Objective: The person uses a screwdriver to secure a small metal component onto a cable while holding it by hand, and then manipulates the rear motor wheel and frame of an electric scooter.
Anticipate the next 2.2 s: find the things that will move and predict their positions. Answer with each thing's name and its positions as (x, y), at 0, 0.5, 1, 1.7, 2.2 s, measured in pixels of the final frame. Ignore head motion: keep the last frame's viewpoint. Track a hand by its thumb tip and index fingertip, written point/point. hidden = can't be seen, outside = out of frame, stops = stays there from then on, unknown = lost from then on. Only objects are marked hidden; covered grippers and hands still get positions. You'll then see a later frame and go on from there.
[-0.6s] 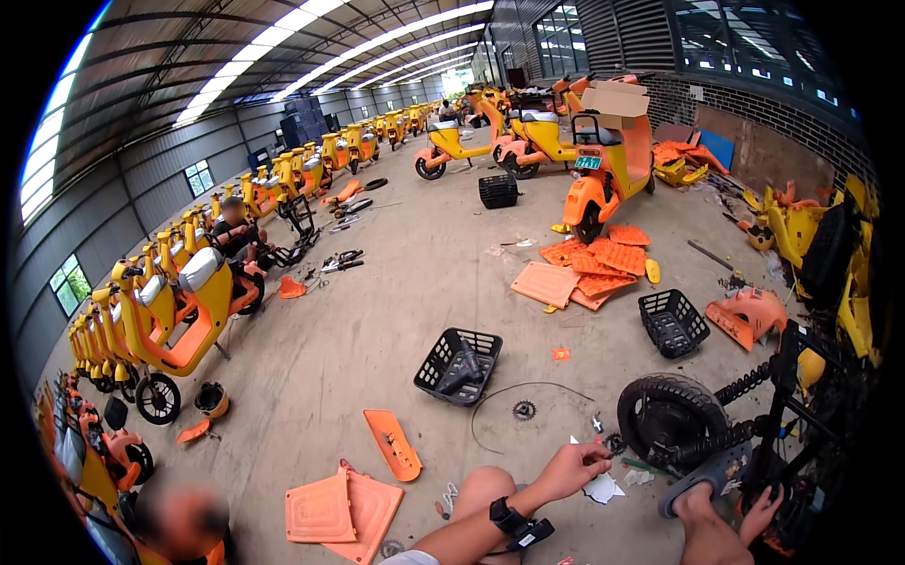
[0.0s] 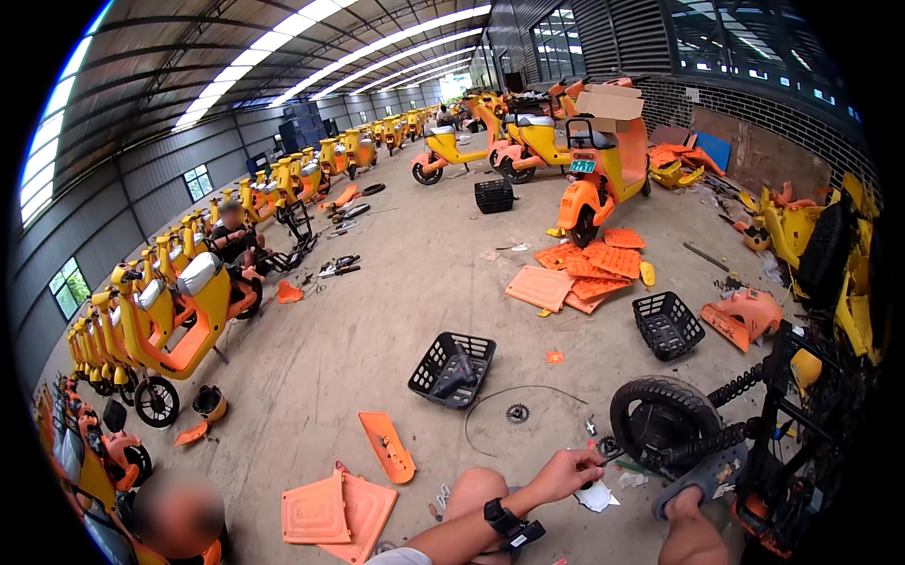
black cable with small metal end piece: (605, 462) (615, 457) (603, 460) (621, 467) (622, 468)
right hand: (708, 496)/(711, 493) (680, 511)/(683, 510) outside outside outside

